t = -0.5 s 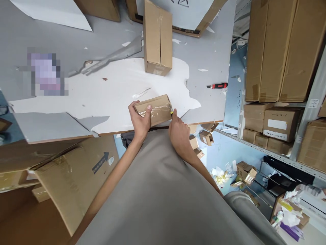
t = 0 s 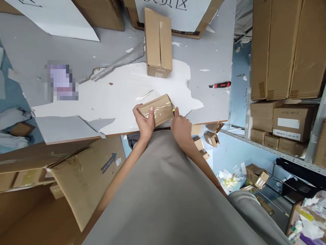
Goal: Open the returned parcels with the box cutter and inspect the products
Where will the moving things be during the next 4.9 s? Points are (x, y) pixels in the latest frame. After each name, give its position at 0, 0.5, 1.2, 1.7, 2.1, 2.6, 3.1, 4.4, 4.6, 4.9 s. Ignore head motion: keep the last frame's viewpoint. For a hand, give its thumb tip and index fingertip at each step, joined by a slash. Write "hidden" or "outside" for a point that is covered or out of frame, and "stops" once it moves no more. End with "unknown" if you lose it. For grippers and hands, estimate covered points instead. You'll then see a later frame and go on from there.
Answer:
small taped cardboard box: (156, 112) (156, 112) (146, 116) (164, 108) (165, 109) stops
yellow and black box cutter: (174, 112) (175, 112) (175, 108) (187, 106) (193, 104) (159, 115) (157, 115) (177, 111) (174, 111) (178, 111)
left hand: (151, 107)/(142, 105) (152, 108)/(142, 105) (129, 115)/(121, 114) (141, 107)/(144, 109) (148, 111)/(146, 106) (153, 116)/(150, 108) (153, 117)/(150, 109) (151, 116)/(147, 108) stops
right hand: (176, 122)/(177, 109) (178, 120)/(177, 107) (171, 103)/(169, 105) (185, 107)/(183, 109) (190, 106)/(188, 99) (161, 117)/(156, 111) (162, 116)/(155, 111) (184, 112)/(175, 110) (180, 111)/(172, 110) (185, 110)/(179, 110)

